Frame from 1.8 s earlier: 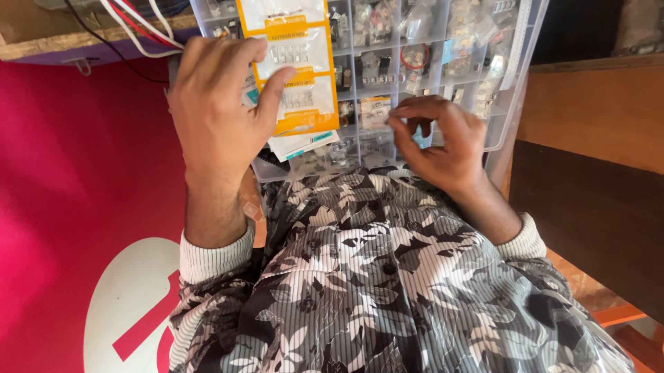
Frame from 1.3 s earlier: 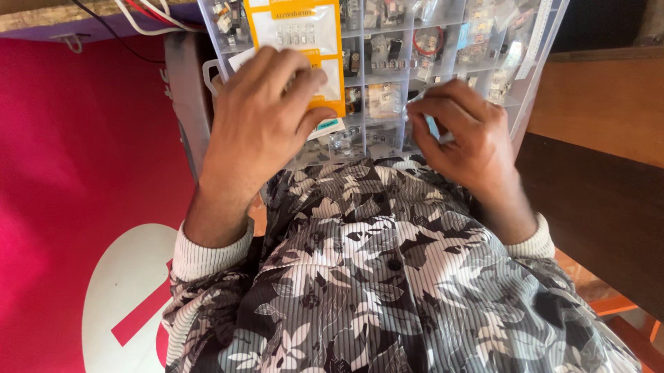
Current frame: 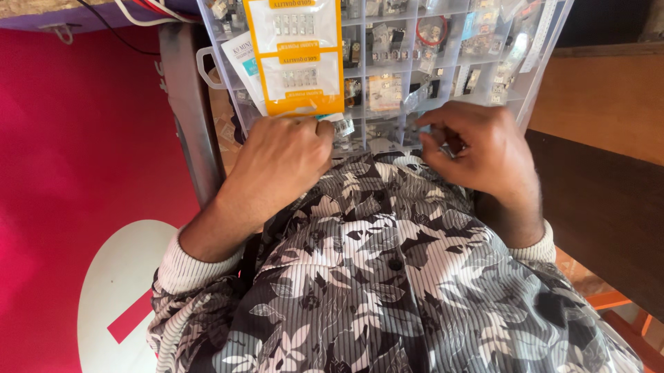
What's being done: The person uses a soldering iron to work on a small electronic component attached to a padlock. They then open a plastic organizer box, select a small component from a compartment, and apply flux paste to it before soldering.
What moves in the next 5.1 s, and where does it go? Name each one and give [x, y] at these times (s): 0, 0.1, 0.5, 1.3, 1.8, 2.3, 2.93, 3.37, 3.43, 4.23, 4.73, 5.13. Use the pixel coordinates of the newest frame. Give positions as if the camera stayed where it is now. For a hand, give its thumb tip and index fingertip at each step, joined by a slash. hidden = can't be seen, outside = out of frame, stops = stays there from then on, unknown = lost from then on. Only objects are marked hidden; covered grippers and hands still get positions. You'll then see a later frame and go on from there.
yellow and white parts packet strip: [296, 44] [296, 44] [296, 44] [296, 44] [296, 43] [279, 25] [198, 20] [210, 20] [221, 20] [308, 21] [307, 32] [307, 32]
small clear plastic parts bag: [417, 102] [418, 103] [419, 106] [391, 128] [428, 82] [444, 74] [453, 73] [454, 71] [436, 84] outside [440, 62] [452, 80]
left hand: [317, 145]/[309, 144] [320, 147]/[312, 140] [322, 135]/[328, 121] [345, 121]/[349, 88] [313, 77]/[241, 10] [283, 50]/outside [155, 12]/[158, 18] [161, 20]/[165, 12] [175, 19]/[178, 8] [351, 63]/[316, 5] [407, 82]/[421, 51] [418, 82]/[435, 65]
right hand: [424, 135]/[423, 122] [419, 138]/[417, 123] [431, 137]/[434, 127] [403, 131]/[407, 120] [439, 103]/[445, 96] [457, 96]/[462, 89] [469, 79]/[484, 86] [468, 78]/[478, 82] [448, 91]/[456, 86] outside [479, 61]/[466, 37] [489, 83]/[486, 61]

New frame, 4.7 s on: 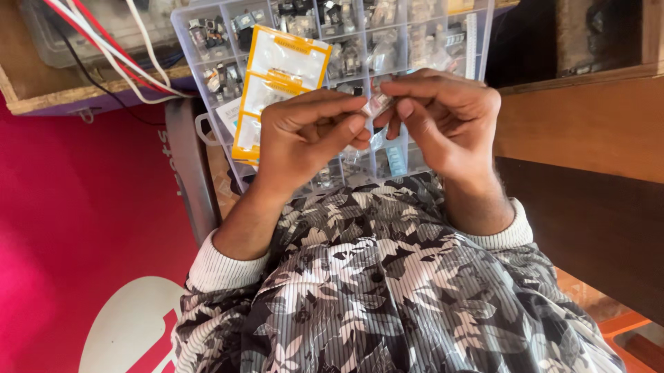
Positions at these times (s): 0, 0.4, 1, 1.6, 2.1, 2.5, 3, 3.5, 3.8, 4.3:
small clear plastic parts bag: [378, 105] [389, 116] [373, 103] [395, 106] [395, 111] [389, 112] [381, 114] [385, 117] [380, 117] [379, 114]
left hand: [357, 121]/[363, 99] [365, 121]/[377, 107] [357, 118]/[352, 108] [366, 114]/[372, 98] [369, 122]/[373, 99] [372, 112]/[366, 101] [373, 117]/[376, 99] [384, 131]/[389, 117] stops
right hand: [405, 101]/[391, 86] [416, 116]/[409, 101] [393, 142]/[394, 116] [427, 127]/[428, 104] [422, 131]/[423, 108] [412, 132]/[412, 116] [417, 109]/[396, 116] [400, 126]/[393, 95] [392, 119]/[389, 107] [390, 118]/[391, 108]

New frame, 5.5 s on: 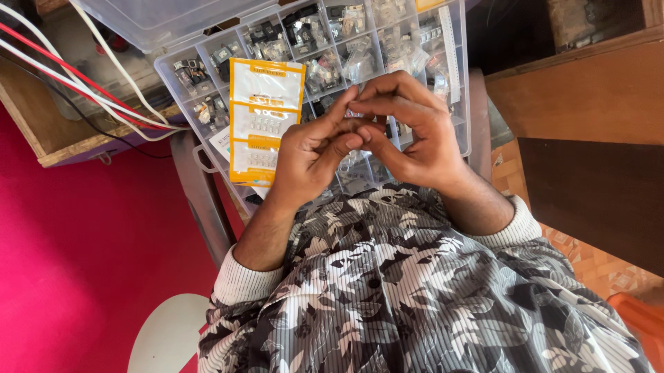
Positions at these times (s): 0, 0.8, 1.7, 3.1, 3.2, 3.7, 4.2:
small clear plastic parts bag: [355, 114] [354, 116] [350, 123] [334, 141] [335, 143] [361, 149] [361, 130]
tiny metal connector: hidden hidden hidden hidden hidden [307, 113] [337, 131]
left hand: [358, 140]/[352, 88] [356, 134]/[358, 94] [346, 123]/[354, 103] [292, 92]/[301, 81] [288, 92]/[298, 78] [288, 89]/[301, 66] [310, 99]/[353, 75]
right hand: [361, 129]/[358, 108] [364, 120]/[369, 113] [347, 145]/[346, 101] [335, 155]/[342, 150] [334, 157]/[344, 154] [359, 142]/[368, 138] [371, 121]/[377, 115]

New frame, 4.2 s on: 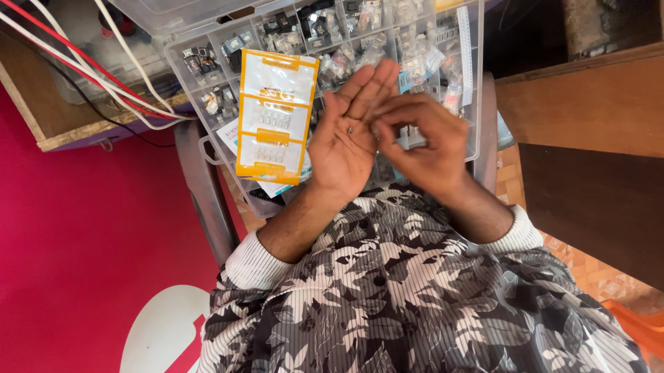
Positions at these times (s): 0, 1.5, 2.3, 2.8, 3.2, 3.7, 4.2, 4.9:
clear plastic organizer box: [334, 88] [334, 88] [334, 88] [334, 88] [334, 88] [339, 87] [325, 42] [346, 32]
left hand: [324, 95]/[369, 73] [283, 95]/[362, 54] [140, 97]/[119, 37] [101, 72]/[93, 62] [108, 90]/[88, 86] [279, 196]/[202, 150] [234, 143]/[190, 123] [281, 140]/[234, 101]
right hand: [386, 121]/[392, 115] [389, 132]/[396, 121] outside unknown

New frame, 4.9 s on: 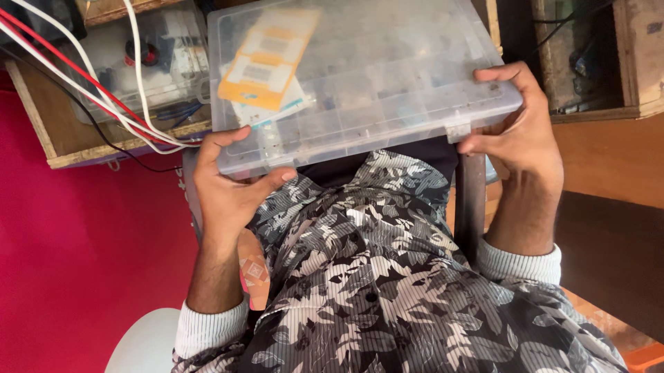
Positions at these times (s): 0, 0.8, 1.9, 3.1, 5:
clear plastic organizer box: [358, 81] outside [337, 2] outside outside
left hand: [291, 173]/[251, 135] [272, 51]/outside [240, 62]/[216, 28] outside outside
right hand: [459, 137]/[482, 78] [420, 35]/[452, 15] [403, 29]/[446, 6] outside unknown

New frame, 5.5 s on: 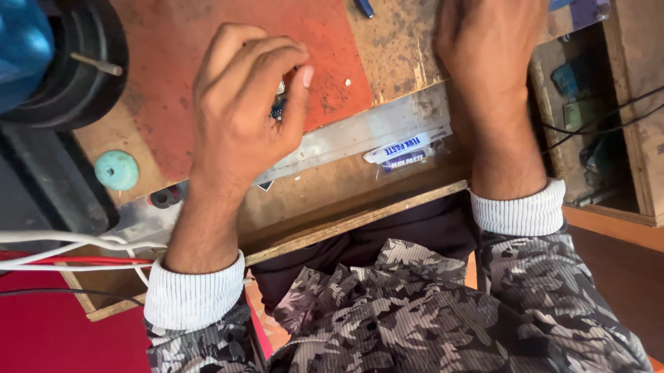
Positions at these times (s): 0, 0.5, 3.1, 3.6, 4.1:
tiny metal connector: [348, 82] [348, 82] [331, 70] stops
brass padlock: [280, 87] [239, 70] stops
blue phone circuit board: [277, 102] [250, 52] stops
left hand: [299, 69]/[296, 63] [342, 90]/[329, 55] [332, 73]/[313, 67] [326, 75]/[310, 66] [321, 71]/[307, 68]

